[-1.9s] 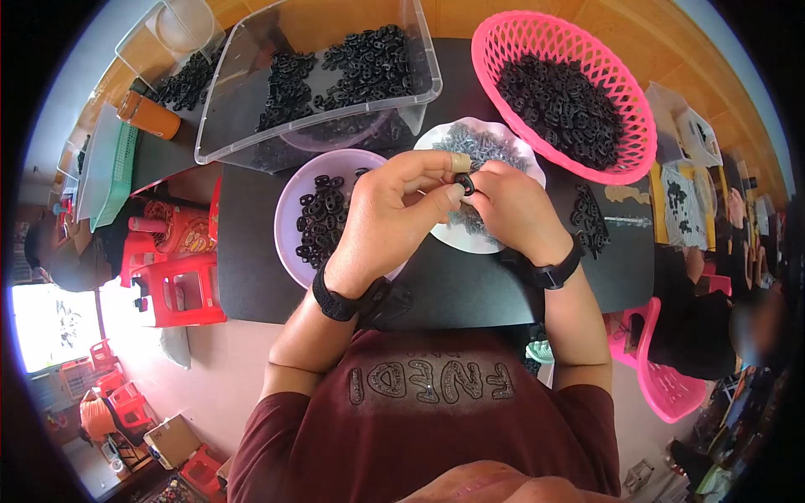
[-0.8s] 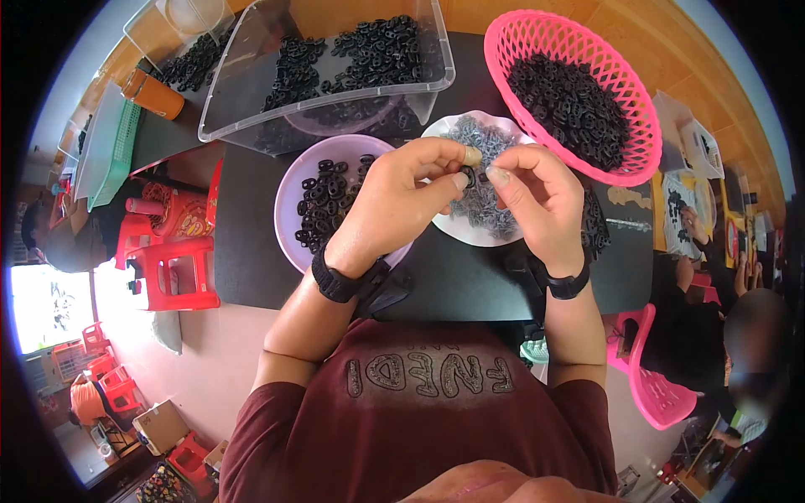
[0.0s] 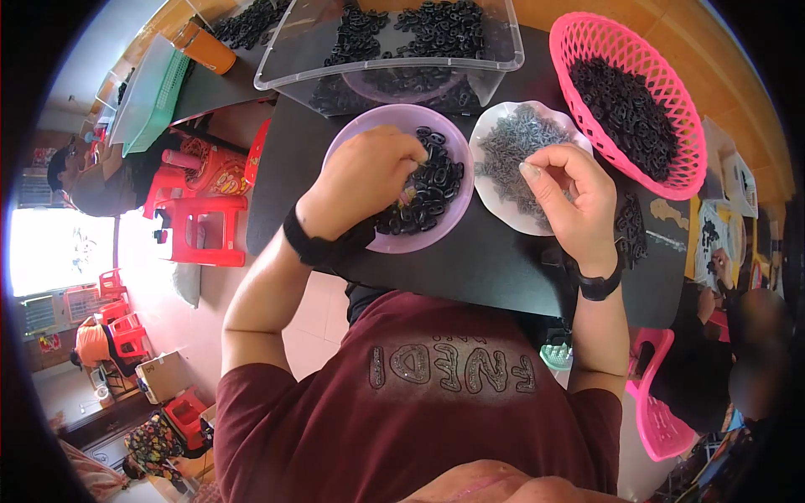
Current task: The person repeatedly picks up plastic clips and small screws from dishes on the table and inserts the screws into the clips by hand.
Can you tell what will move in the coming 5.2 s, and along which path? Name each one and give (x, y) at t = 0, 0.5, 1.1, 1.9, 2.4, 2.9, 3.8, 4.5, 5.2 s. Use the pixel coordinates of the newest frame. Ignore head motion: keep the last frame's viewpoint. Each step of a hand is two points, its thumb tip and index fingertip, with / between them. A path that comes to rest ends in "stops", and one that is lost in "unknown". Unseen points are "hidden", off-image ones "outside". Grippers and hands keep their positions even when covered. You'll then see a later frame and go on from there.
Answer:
black oval plastic clip piece: hidden hidden hidden hidden (488, 158) (515, 173) (526, 179) (530, 143) (525, 149)
small metal screw: (521, 163) (513, 167) (502, 171) (518, 166) (502, 166) (521, 177) hidden hidden hidden
left hand: (407, 163)/(415, 152) (416, 176)/(425, 167) (407, 179)/(412, 175) (423, 181)/(422, 176) (476, 162)/(484, 143) (500, 177)/(509, 154) (511, 176)/(520, 161) (412, 171)/(413, 166) (409, 184)/(413, 179)
right hand: (530, 171)/(534, 165) (524, 175)/(527, 167) (515, 178)/(517, 169) (526, 172)/(530, 166) (512, 178)/(513, 167) (521, 190)/(529, 179) (535, 194)/(537, 177) (528, 148)/(525, 136) (522, 158)/(521, 147)

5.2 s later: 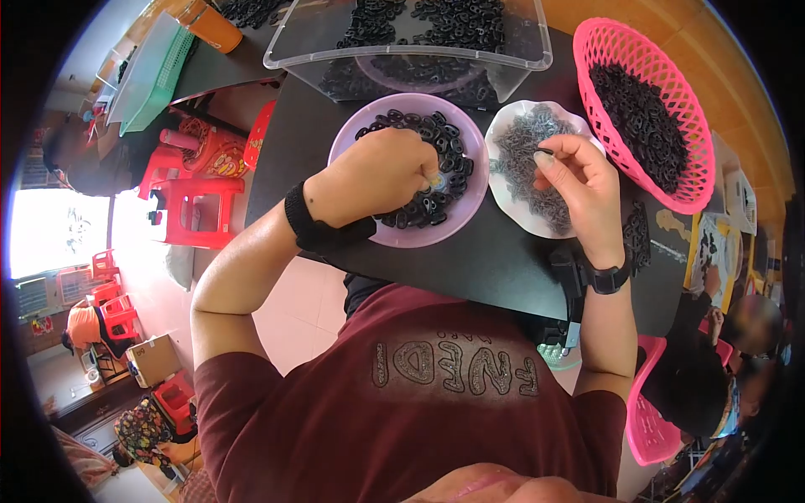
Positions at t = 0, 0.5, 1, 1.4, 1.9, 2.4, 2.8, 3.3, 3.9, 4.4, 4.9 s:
black oval plastic clip piece: (545, 151) (544, 154) (590, 159) (592, 155) (572, 150) (567, 151) (565, 153) (560, 160) (550, 155) (548, 162) (639, 139)
black oval plastic clip piece: hidden (470, 168) (518, 168) (556, 170) (554, 173) (555, 171) (555, 172) (554, 172) (549, 164) (547, 167) (638, 143)
left hand: (422, 177)/(425, 171) (470, 180)/(476, 152) (563, 161)/(571, 162) (553, 176)/(563, 160) (540, 166)/(542, 154) (541, 171)/(541, 154) (541, 173)/(541, 157) (541, 172)/(540, 158) (532, 156)/(530, 138) (533, 158)/(529, 144) (507, 176)/(522, 155)
right hand: (542, 159)/(541, 148) (542, 162)/(542, 149) (594, 168)/(587, 151) (604, 160)/(591, 149) (581, 158)/(576, 142) (574, 160)/(572, 147) (574, 162)/(571, 152) (566, 170)/(567, 157) (544, 178)/(554, 138) (542, 176)/(552, 147) (629, 152)/(644, 133)

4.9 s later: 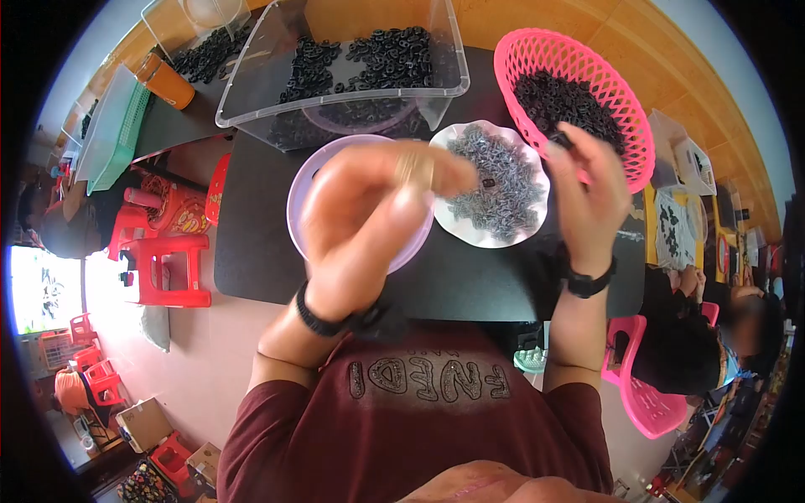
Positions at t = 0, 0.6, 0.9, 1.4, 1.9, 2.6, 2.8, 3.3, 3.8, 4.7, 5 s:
small metal screw: hidden hidden hidden (473, 191) (474, 175) (480, 169) (486, 169) (505, 157) (506, 186) hidden hidden
left hand: (418, 199)/(429, 179) outside (374, 206)/(377, 184) (370, 180)/(374, 169) (364, 187)/(366, 183) (369, 211)/(366, 202) (372, 212)/(371, 200) (388, 212)/(386, 204) (485, 189)/(490, 168) (484, 193)/(488, 174) (478, 185)/(482, 175)
right hand: (553, 151)/(564, 130) (476, 194)/(472, 185) (481, 194)/(485, 192) (486, 191)/(490, 187) (486, 183)/(482, 173) (489, 176)/(486, 167) (493, 174)/(489, 165) (512, 164)/(508, 154) (513, 194)/(511, 179) (518, 203)/(510, 184) (509, 188)/(496, 167)

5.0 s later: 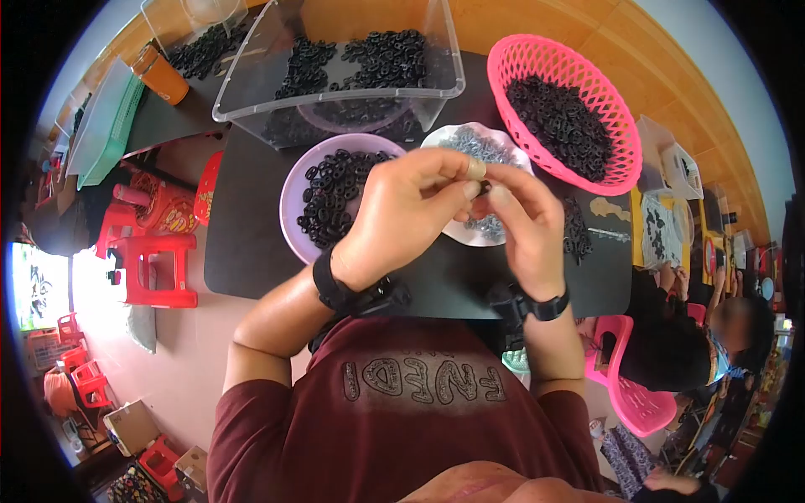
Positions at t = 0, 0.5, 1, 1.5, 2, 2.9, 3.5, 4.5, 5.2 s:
black oval plastic clip piece: (484, 187) (481, 167) (482, 173) (506, 179) (497, 168) (497, 171) (484, 178) (477, 186) hidden
black oval plastic clip piece: hidden hidden (418, 184) (480, 178) (470, 183) (480, 193) (481, 194) (477, 191) hidden
left hand: (472, 182)/(476, 173) (375, 194)/(382, 182) (417, 183)/(422, 176) (477, 181)/(479, 171) (468, 184)/(471, 170) (468, 191)/(469, 180) (467, 194)/(469, 184) (463, 191)/(458, 182) (452, 165)/(450, 153)
right hand: (501, 186)/(489, 166) (479, 172)/(475, 162) (480, 179)/(476, 171) (505, 181)/(497, 171) (501, 177)/(495, 163) (500, 177)/(494, 165) (491, 181)/(488, 170) (475, 203)/(475, 170) (557, 152)/(567, 127)

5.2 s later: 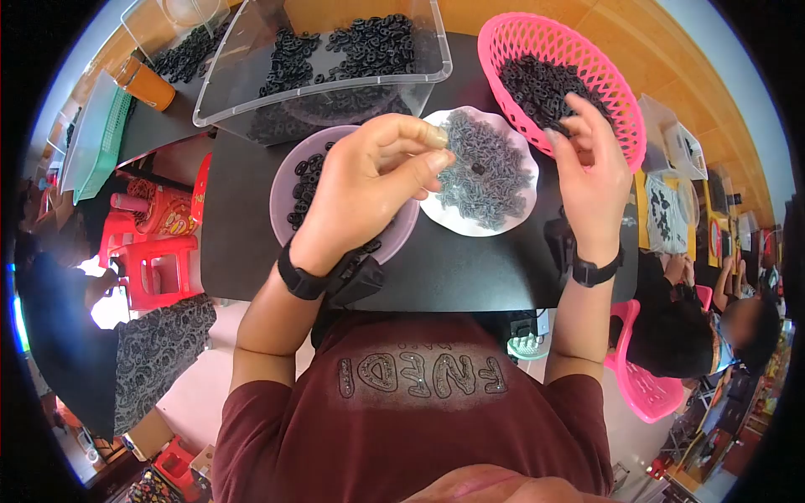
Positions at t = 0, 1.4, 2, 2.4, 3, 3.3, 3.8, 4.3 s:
black oval plastic clip piece: hidden hidden (444, 154) (459, 164) hidden hidden hidden hidden
small metal screw: hidden hidden (472, 152) (470, 154) (468, 156) (461, 159) (473, 156) (458, 161)
left hand: (439, 155)/(437, 141) (450, 150)/(451, 159) (438, 157)/(447, 146) (453, 164)/(461, 153) (457, 165)/(459, 163) (455, 162)/(459, 171) (452, 163)/(455, 171) (452, 174)/(453, 181)
right hand: (556, 135)/(565, 108) (477, 157)/(476, 144) (479, 155)/(472, 147) (486, 157)/(476, 148) (481, 157)/(474, 148) (470, 162)/(466, 156) (478, 156)/(470, 152) (467, 162)/(464, 169)

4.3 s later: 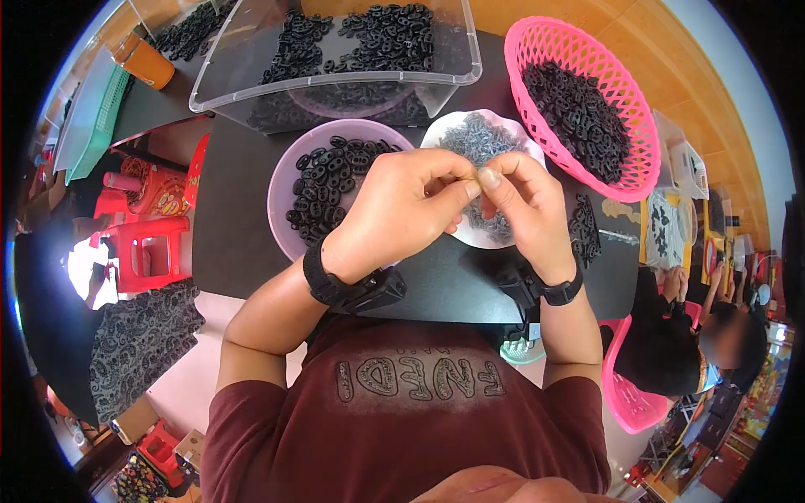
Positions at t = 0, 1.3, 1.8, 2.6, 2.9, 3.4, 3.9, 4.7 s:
black oval plastic clip piece: hidden (474, 172) (470, 165) (478, 184) (479, 188) (474, 191) (478, 181) hidden
left hand: (472, 186)/(471, 193) (462, 175)/(470, 157) (461, 161)/(467, 146) (465, 184)/(463, 176) (464, 186)/(462, 179) (447, 188)/(457, 191) (449, 181)/(458, 183) (334, 140)/(322, 129)
right hand: (487, 174)/(483, 180) (486, 179)/(483, 171) (478, 186)/(473, 180) (493, 177)/(484, 175) (491, 177)/(485, 175) (483, 186)/(480, 183) (490, 180)/(485, 169) (503, 179)/(497, 162)

